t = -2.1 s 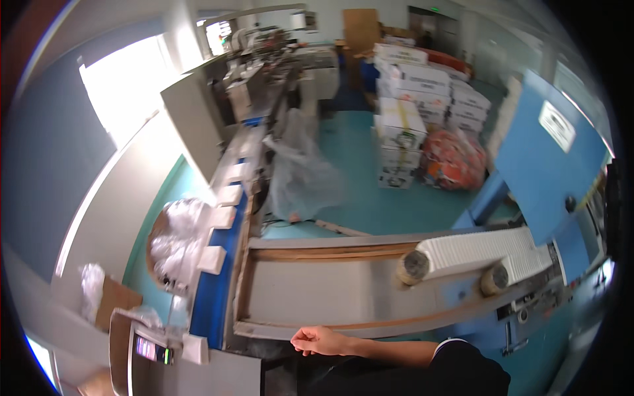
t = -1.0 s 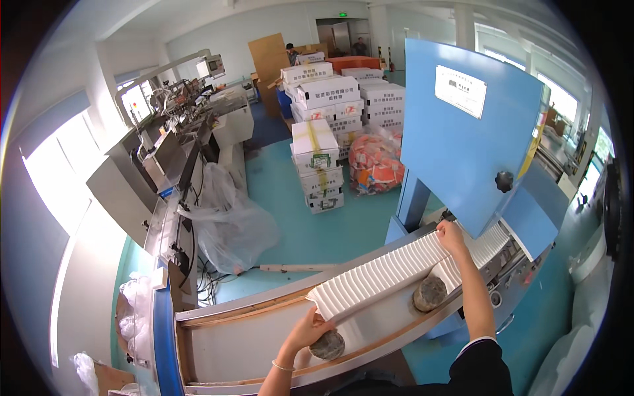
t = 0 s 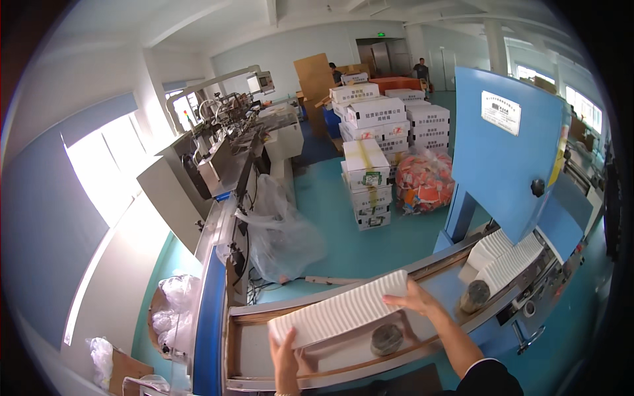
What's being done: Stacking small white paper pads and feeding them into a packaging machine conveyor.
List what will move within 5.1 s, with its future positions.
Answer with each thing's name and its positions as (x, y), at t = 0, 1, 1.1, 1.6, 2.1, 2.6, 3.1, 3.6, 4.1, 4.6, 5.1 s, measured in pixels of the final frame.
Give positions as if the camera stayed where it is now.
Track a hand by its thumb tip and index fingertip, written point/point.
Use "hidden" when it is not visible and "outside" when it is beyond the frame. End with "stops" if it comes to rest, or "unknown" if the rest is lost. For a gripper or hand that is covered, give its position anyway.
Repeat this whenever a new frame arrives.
row of white paper pads: (339, 311) outside outside outside outside outside outside outside outside outside outside
small white paper pad: hidden hidden hidden outside outside (169, 279) stops
small white paper pad: hidden hidden hidden hidden hidden outside (163, 295) stops
small white paper pad: hidden hidden hidden hidden hidden hidden outside (149, 329) stops
small white paper pad: hidden hidden hidden hidden hidden hidden hidden outside (150, 364) stops
right hand: (386, 299)/(388, 280) outside outside outside outside outside outside outside outside outside outside

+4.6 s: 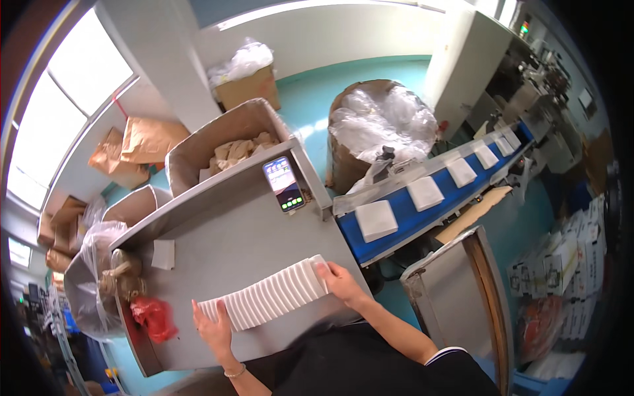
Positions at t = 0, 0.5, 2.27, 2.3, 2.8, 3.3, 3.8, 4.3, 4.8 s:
row of white paper pads: (266, 298) (268, 299) (279, 289) (279, 289) (280, 288) (284, 286) (291, 282) (295, 271) (297, 259)
small white paper pad: hidden hidden (343, 270) (346, 267) (387, 214) (387, 214) hidden hidden hidden
small white paper pad: hidden hidden hidden hidden (343, 270) (391, 212) hidden hidden hidden
left hand: (220, 303)/(192, 301) (227, 301)/(199, 302) (244, 299)/(214, 295) (244, 298)/(215, 294) (247, 297)/(218, 293) (253, 296)/(223, 291) (267, 291)/(234, 286) (279, 278)/(244, 273) (284, 276)/(247, 269)
right hand: (318, 268)/(316, 267) (320, 272)/(320, 268) (339, 273)/(336, 275) (343, 267)/(339, 269) (339, 270)/(337, 269) (338, 269)/(336, 268) (338, 262)/(333, 261) (335, 244)/(341, 239) (362, 234)/(360, 226)

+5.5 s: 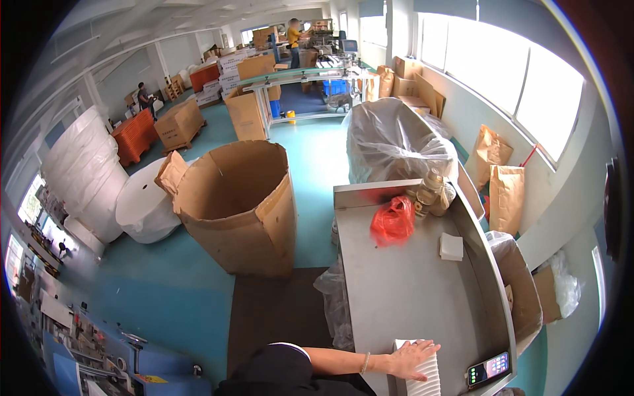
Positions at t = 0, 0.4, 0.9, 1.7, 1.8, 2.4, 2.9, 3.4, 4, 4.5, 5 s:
row of white paper pads: (421, 371) (422, 370) (415, 378) (418, 386) (413, 387) (415, 383) (417, 380) (421, 367) (417, 384) (418, 369) (422, 354)
small white paper pad: hidden hidden hidden hidden hidden hidden hidden hidden hidden (411, 391) (414, 370)
right hand: outside outside outside outside outside outside outside outside outside (410, 391)/(410, 387) (407, 376)/(403, 371)

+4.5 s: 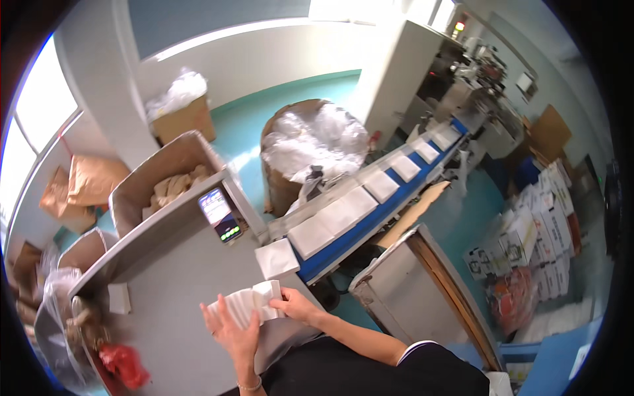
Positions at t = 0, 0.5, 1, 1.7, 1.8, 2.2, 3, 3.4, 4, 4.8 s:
row of white paper pads: (240, 309) (223, 310) (208, 311) (211, 311) (210, 313) (210, 313) (214, 296) hidden hidden hidden
small white paper pad: (269, 296) (248, 297) (245, 299) (253, 284) (254, 283) (256, 293) (238, 289) stops
right hand: (268, 299)/(266, 297) (255, 305)/(253, 307) (251, 304)/(249, 307) (260, 293)/(256, 297) (262, 290)/(257, 294) (263, 299)/(261, 302) (245, 295)/(248, 305) stops

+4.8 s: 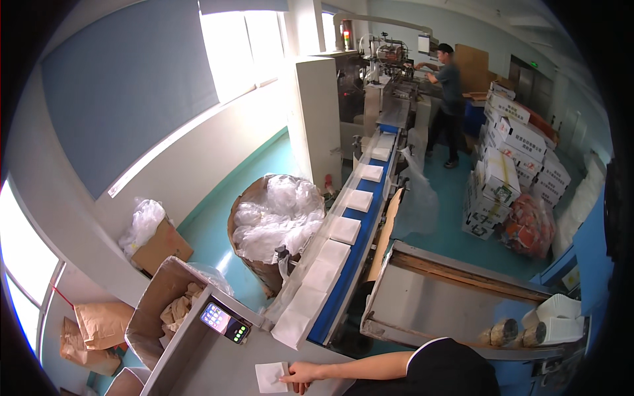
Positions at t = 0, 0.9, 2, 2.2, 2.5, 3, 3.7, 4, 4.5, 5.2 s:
small white paper pad: (272, 377) (272, 394) hidden hidden outside (285, 381) (292, 372) stops
right hand: (278, 378)/(290, 386) (292, 357)/(298, 352) (302, 374)/(288, 363) (309, 368)/(291, 356) (302, 380)/(295, 372) (314, 370)/(316, 366) (305, 376)/(310, 369) stops

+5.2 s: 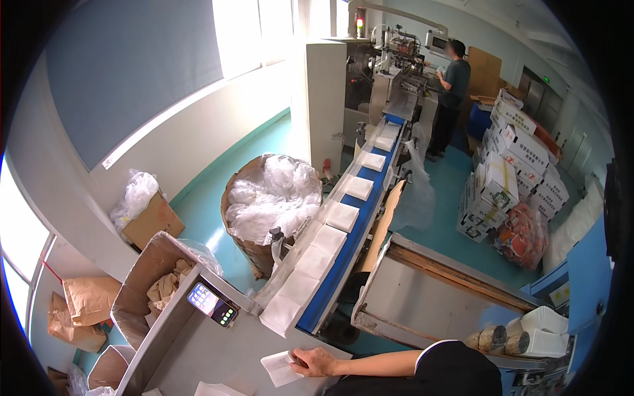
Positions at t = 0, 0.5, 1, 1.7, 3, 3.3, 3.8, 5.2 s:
row of white paper pads: (218, 390) (218, 390) (218, 390) (218, 390) (261, 379) (263, 372) (268, 360) (261, 376)
small white paper pad: (282, 367) (282, 368) (281, 368) (269, 336) (276, 317) (276, 317) (276, 317) hidden
left hand: outside outside outside outside (262, 380)/(247, 384) (270, 370)/(257, 371) (260, 373)/(249, 372) (280, 376)/(239, 380)
right hand: (293, 365)/(298, 358) (292, 365)/(297, 358) (292, 364)/(298, 358) (294, 329)/(297, 334) (286, 351)/(284, 341) (281, 374)/(279, 364) (290, 341)/(288, 341) (310, 302)/(304, 297)

